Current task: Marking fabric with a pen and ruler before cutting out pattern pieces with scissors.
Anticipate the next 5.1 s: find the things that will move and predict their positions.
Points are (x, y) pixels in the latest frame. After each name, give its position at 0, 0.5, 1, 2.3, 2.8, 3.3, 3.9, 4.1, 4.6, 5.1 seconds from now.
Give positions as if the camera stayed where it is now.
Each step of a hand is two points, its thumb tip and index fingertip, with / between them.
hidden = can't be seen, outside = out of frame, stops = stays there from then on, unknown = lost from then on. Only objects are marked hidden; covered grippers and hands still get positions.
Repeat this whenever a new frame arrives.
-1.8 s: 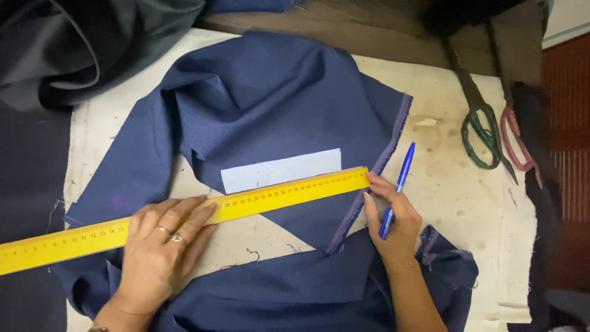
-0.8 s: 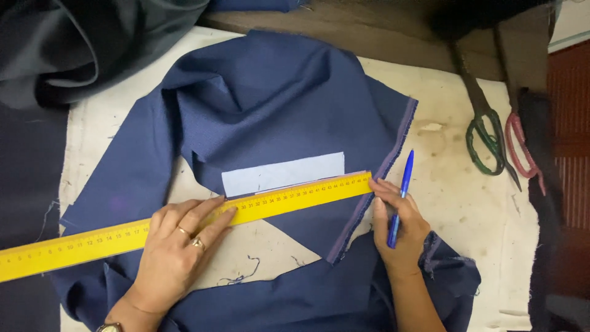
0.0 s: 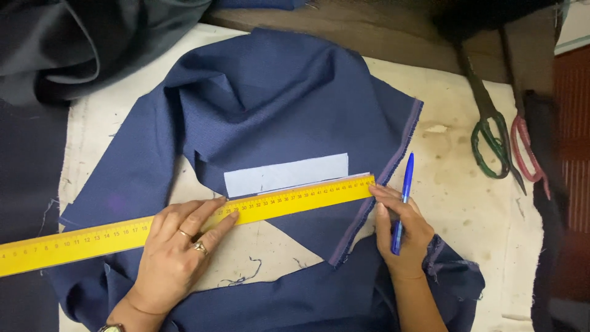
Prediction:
blue ballpoint pen: (403, 203) (403, 203) (404, 202) (402, 201) (402, 202) (402, 201) (401, 200) (401, 200) (402, 201) (414, 180)
left hand: (217, 233)/(234, 212) (217, 235)/(236, 211) (218, 237)/(236, 212) (217, 235)/(234, 213) (216, 234)/(235, 211) (218, 235)/(236, 211) (253, 239)/(260, 209) (301, 247)/(305, 216) (313, 239)/(322, 205) (334, 229)/(329, 199)
right hand: (374, 203)/(375, 192) (374, 204)/(377, 191) (377, 204)/(376, 195) (378, 203)/(374, 194) (375, 203)/(374, 191) (374, 203)/(374, 191) (376, 202)/(374, 191) (373, 201)/(372, 190) (377, 201)/(374, 194) (377, 204)/(387, 187)

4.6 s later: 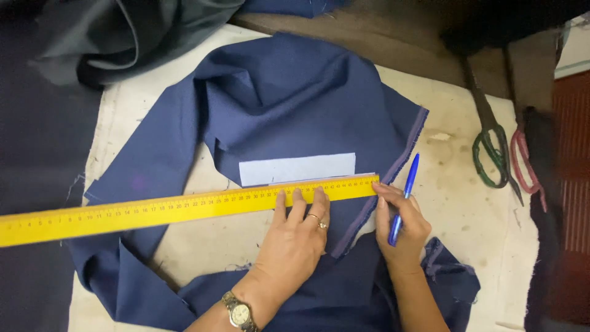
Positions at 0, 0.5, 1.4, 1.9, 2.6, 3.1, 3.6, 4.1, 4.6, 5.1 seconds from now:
blue ballpoint pen: (405, 199) (417, 181) (414, 179) (371, 162) (306, 157) (299, 156) (309, 153) (301, 152) (290, 157) (318, 152)
left hand: (318, 231)/(328, 199) (339, 222)/(336, 194) (342, 223)/(340, 192) (338, 221)/(337, 190) (360, 228)/(347, 190) stops
right hand: (381, 199)/(378, 191) (380, 202)/(391, 186) (379, 197)/(395, 187) (390, 157)/(343, 154) (290, 175)/(287, 170) (285, 175)/(281, 173) (294, 169)/(294, 169) (290, 170)/(290, 169) (276, 172)/(277, 173) (302, 170)/(303, 170)

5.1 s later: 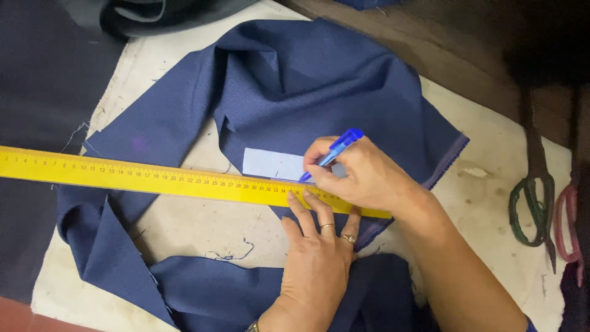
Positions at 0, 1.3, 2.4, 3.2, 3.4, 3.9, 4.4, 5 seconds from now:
long yellow ruler: (203, 184) (206, 185) (211, 185) (209, 185) (211, 186) (209, 186) (209, 186) (215, 187)
blue ballpoint pen: (331, 155) (384, 163) (409, 167) (403, 163) (413, 163) (333, 155) (308, 151) (449, 222)
left hand: (354, 247)/(358, 206) (349, 236)/(359, 205) (349, 227)/(367, 200) (352, 228)/(368, 200) (352, 225)/(369, 199) (352, 226)/(368, 202) (350, 230)/(364, 207) (311, 243)/(310, 207)
right hand: (308, 170)/(309, 171) (362, 172)/(359, 178) (391, 176)/(384, 183) (395, 181)/(394, 185) (403, 181)/(402, 186) (317, 170)/(332, 175) (288, 166)/(293, 171) (424, 211)/(413, 193)

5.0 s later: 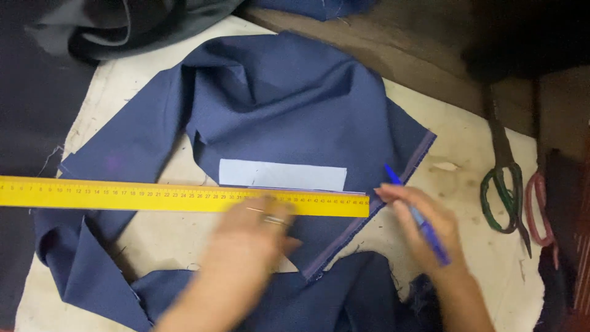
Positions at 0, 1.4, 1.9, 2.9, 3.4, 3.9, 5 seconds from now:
long yellow ruler: (191, 198) (188, 170) (189, 168) (187, 166) (187, 168) (188, 170) (196, 172)
blue ballpoint pen: (417, 215) (368, 195) (370, 192) (372, 192) (371, 193) (375, 188) (246, 130)
left hand: (290, 246)/(286, 211) (205, 183)/(203, 159) (202, 180)/(208, 160) (205, 178)/(209, 158) (210, 177)/(212, 158) (291, 232)/(284, 178) (304, 242)/(290, 180)
right hand: (394, 206)/(382, 190) (338, 197)/(352, 172) (339, 196)/(353, 171) (340, 194)/(355, 169) (340, 194)/(355, 168) (354, 180)/(356, 165) (219, 145)/(220, 145)

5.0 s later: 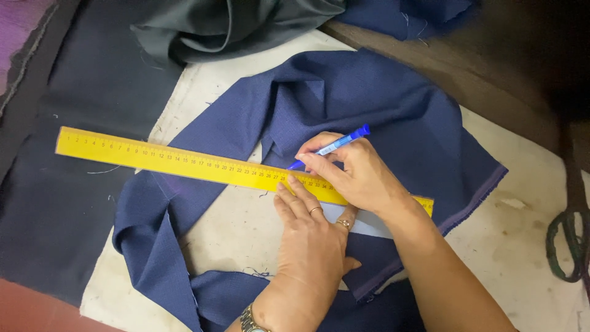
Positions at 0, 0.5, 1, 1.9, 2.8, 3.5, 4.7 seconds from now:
blue ballpoint pen: (330, 148) (332, 145) (359, 147) (400, 153) (405, 156) (452, 164) (462, 169)
left hand: (360, 262)/(352, 196) (359, 261)/(356, 197) (361, 263)/(359, 199) (361, 259)/(358, 198) (379, 265)/(376, 202) (385, 260)/(386, 199) (388, 257)/(389, 197)
right hand: (304, 160)/(300, 158) (306, 155)/(303, 159) (334, 158)/(329, 162) (373, 163)/(366, 172) (377, 164)/(373, 172) (423, 171)/(415, 181) (434, 174)/(423, 186)

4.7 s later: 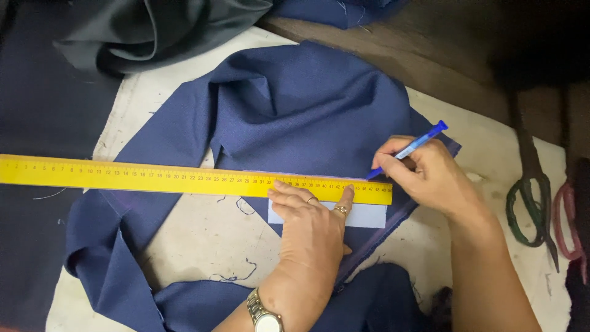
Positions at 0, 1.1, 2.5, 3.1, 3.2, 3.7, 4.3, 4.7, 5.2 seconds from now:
long yellow ruler: (210, 182) (201, 178) (42, 104) stops
blue ballpoint pen: (407, 150) (513, 154) (283, 218) hidden hidden hidden hidden hidden (38, 214)
green-handled tailor's scissors: (532, 169) (532, 169) (532, 169) (530, 170) (529, 172) (528, 192) (492, 283) (509, 295) (480, 237)
left hand: (353, 245)/(349, 186) (194, 198)/(186, 169) (271, 241)/(271, 220) (71, 180)/(60, 170) (76, 185)/(64, 177) (108, 193)/(91, 169) (352, 307)/(364, 282) (364, 309)/(364, 277) (361, 302)/(361, 271)
right hand: (382, 158)/(375, 172) (467, 140)/(484, 169) (287, 241)/(263, 213) (518, 201)/(542, 172) (517, 203)/(544, 171) (516, 211)/(529, 193) (493, 304)/(496, 314) (529, 316)/(501, 300) (505, 255)/(484, 246)

